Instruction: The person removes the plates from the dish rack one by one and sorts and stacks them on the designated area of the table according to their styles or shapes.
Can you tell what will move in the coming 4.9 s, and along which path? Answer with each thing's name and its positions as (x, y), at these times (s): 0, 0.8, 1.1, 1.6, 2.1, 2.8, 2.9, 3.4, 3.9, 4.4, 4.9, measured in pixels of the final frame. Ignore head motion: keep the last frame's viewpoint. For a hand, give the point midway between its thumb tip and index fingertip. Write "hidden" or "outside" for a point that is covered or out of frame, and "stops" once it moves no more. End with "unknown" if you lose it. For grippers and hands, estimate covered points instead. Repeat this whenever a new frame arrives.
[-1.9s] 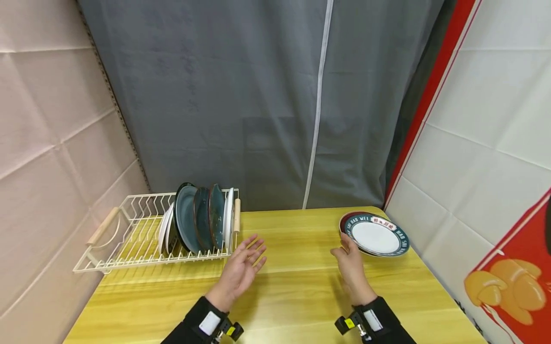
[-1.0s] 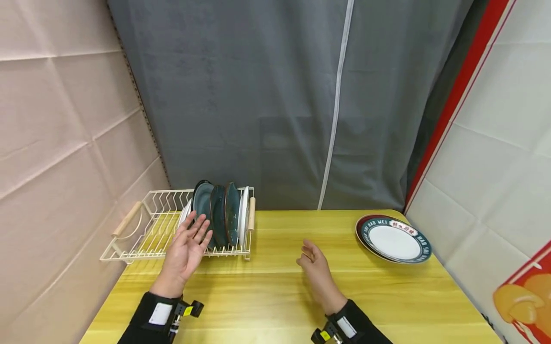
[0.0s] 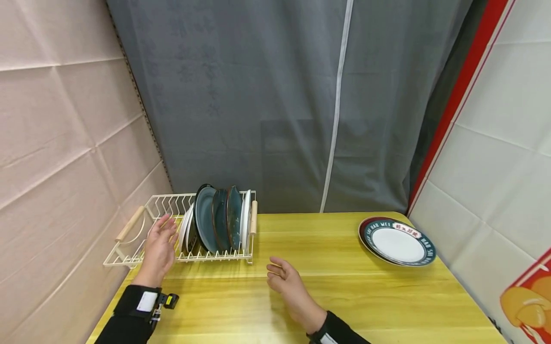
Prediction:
white plate with orange sunburst pattern: (183, 227) (184, 221) (181, 224) (172, 226) (155, 220) (165, 206) (179, 208) (239, 225) (276, 241) (291, 245) (307, 246)
left hand: (171, 221) (182, 225) (173, 221) (156, 223) (133, 221) (138, 221) (152, 222) (211, 234) (248, 249) (265, 252) (280, 253)
right hand: (271, 271) (260, 278) (262, 278) (265, 277) (267, 275) (271, 271) (272, 268) (283, 253) (308, 247) (324, 250) (341, 254)

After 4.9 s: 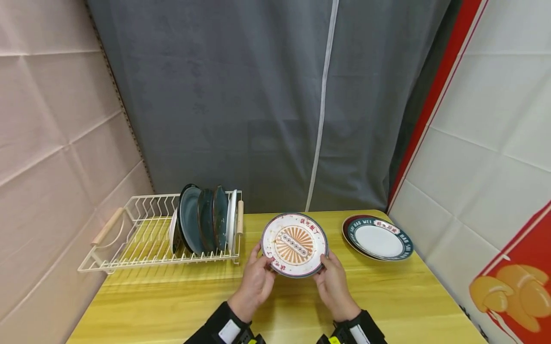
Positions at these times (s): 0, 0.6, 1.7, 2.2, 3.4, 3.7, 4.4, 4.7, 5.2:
white plate with orange sunburst pattern: (294, 245) (320, 247) (375, 235) stops
left hand: (268, 252) (286, 257) (293, 269) (291, 269) (276, 263) (260, 257) (214, 239) (195, 235) (164, 228)
right hand: (326, 251) (352, 256) (405, 247) (400, 242) (367, 248) (344, 250) (304, 250) (292, 252) (271, 263)

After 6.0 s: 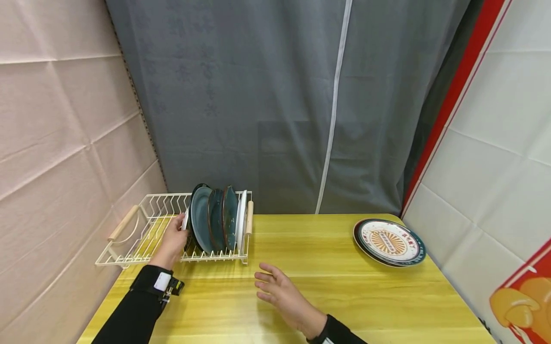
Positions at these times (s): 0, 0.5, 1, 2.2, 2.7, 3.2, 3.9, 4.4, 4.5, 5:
white plate with teal lettered rim: (186, 223) (180, 225) (156, 209) (245, 240) (268, 249) (292, 245) (348, 237) (383, 238) (386, 239) (393, 242)
left hand: (183, 224) (169, 222) (136, 214) (215, 244) (240, 253) (261, 253) (282, 262) (293, 271) (294, 272) (295, 276)
right hand: (261, 275) (263, 273) (267, 269) (279, 259) (296, 257) (318, 257) (372, 255) (404, 257) (407, 256) (411, 255)

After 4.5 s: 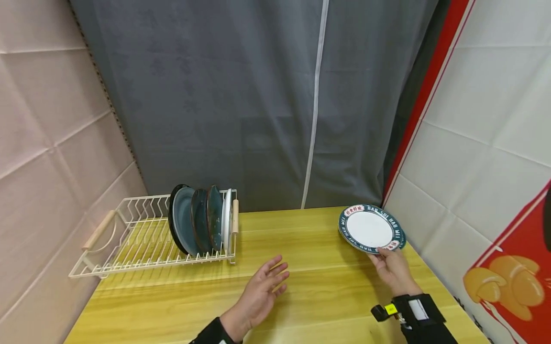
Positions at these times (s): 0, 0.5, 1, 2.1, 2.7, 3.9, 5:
left hand: (283, 267) (285, 271) (283, 271) (273, 265) (238, 247) (157, 226) (168, 219)
right hand: (390, 245) (393, 244) (391, 240) (389, 243) (345, 244) (285, 248) (276, 262)

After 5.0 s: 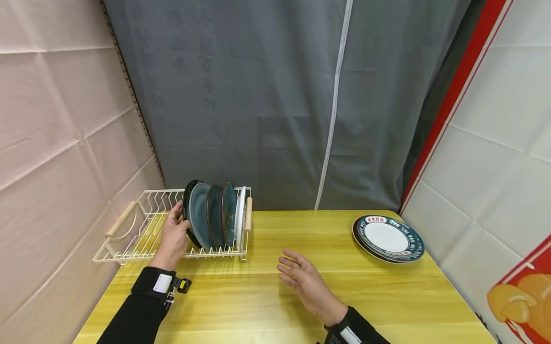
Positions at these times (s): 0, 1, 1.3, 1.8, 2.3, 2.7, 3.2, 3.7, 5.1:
cream plate with black striped rim: (187, 212) (161, 203) (143, 193) (163, 192) (227, 221) (255, 235) (280, 250) (297, 255) (310, 244)
left hand: (184, 212) (135, 207) (115, 200) (129, 204) (190, 226) (219, 236) (246, 250) (265, 252) (272, 260)
right hand: (286, 261) (292, 263) (293, 264) (295, 264) (297, 260) (302, 255) (313, 260) (327, 267) (334, 255)

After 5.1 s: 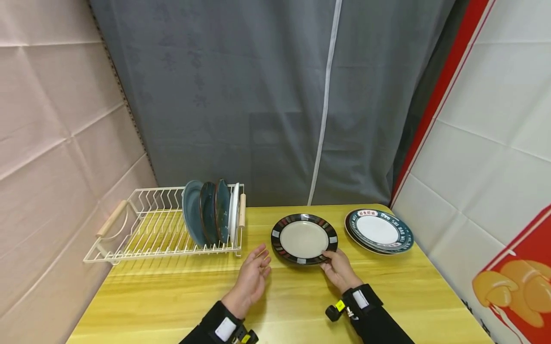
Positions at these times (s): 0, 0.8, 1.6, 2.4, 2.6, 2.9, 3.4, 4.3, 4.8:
plain blue-gray plate: (192, 213) (192, 213) (192, 213) (194, 212) (190, 209) (169, 196) (177, 194) (266, 232) (287, 238)
left hand: (268, 255) (261, 250) (186, 216) (185, 211) (178, 208) (150, 202) (152, 204) (239, 233) (260, 238)
right hand: (327, 249) (332, 241) (296, 238) (280, 240) unknown

